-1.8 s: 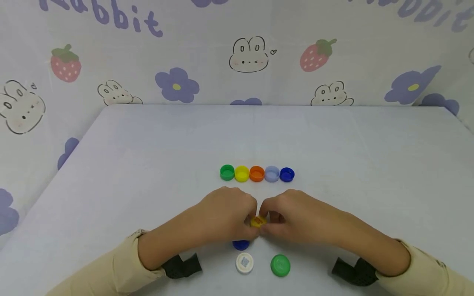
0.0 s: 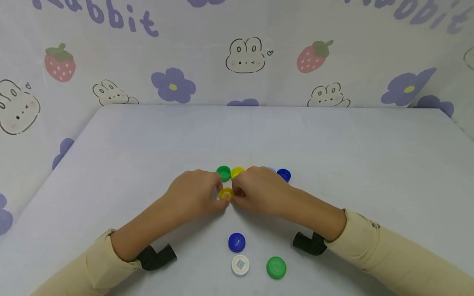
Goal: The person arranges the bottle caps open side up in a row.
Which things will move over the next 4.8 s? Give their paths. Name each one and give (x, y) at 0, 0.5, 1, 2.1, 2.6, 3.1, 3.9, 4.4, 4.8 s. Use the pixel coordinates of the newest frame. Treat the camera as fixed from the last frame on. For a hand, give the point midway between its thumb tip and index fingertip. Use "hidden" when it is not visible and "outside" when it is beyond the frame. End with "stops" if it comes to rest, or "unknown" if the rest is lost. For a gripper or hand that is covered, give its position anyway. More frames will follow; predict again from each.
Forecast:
dark blue bottle cap: (236, 242) (236, 242) (236, 242) (239, 241) (239, 240) (241, 214) (238, 193) (237, 197) (236, 206)
left hand: (228, 193) (221, 190) (218, 191) (238, 234) (238, 233) (243, 211) (240, 190) (239, 195) (238, 205)
right hand: (239, 196) (235, 191) (236, 192) (247, 236) (247, 236) (247, 212) (247, 192) (246, 191) (245, 204)

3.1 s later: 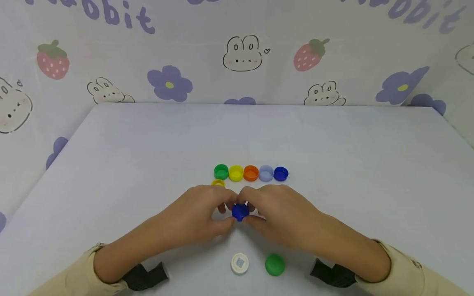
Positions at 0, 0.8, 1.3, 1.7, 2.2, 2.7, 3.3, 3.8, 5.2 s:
dark blue bottle cap: (240, 211) (236, 191) (236, 194) (234, 204) (233, 192) (232, 187) stops
white bottle cap: (240, 263) (240, 263) (240, 263) (240, 263) (240, 263) (240, 263) (240, 263) (240, 263) (236, 254)
left hand: (242, 208) (239, 188) (238, 193) (237, 203) (236, 191) (235, 188) (233, 198) (232, 251) (238, 251)
right hand: (246, 210) (246, 190) (245, 189) (243, 202) (245, 194) (246, 191) (250, 196) (250, 240) (244, 249)

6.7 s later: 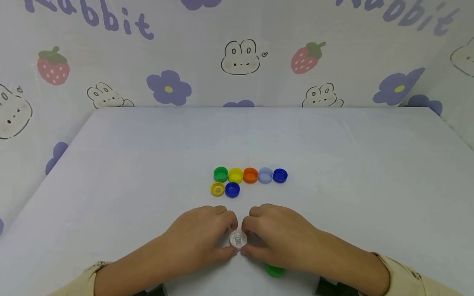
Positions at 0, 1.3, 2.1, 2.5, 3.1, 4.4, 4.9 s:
white bottle cap: (238, 239) (251, 191) stops
green bottle cap: (276, 269) (276, 269) (276, 269) (276, 269) (274, 266) (271, 250) (273, 249)
left hand: (238, 232) (242, 193) (242, 191) (254, 226) (269, 258) (268, 240) (269, 239)
right hand: (247, 236) (262, 195) (264, 193) (270, 220) (282, 261) (279, 242) (279, 247)

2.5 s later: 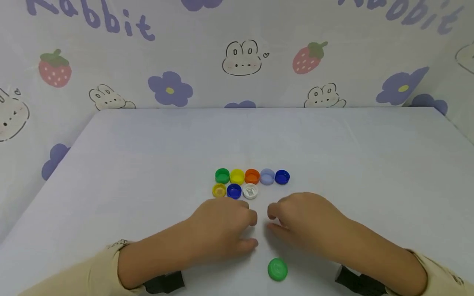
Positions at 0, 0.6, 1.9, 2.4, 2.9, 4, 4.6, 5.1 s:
green bottle cap: (278, 269) (277, 269) (273, 252) (275, 251) (272, 238) (267, 194) stops
left hand: (256, 228) (271, 261) (270, 243) (272, 242) (270, 231) (260, 193) (260, 190) (244, 180)
right hand: (272, 222) (284, 263) (282, 245) (282, 249) (278, 236) (280, 198) (279, 194) (285, 188)

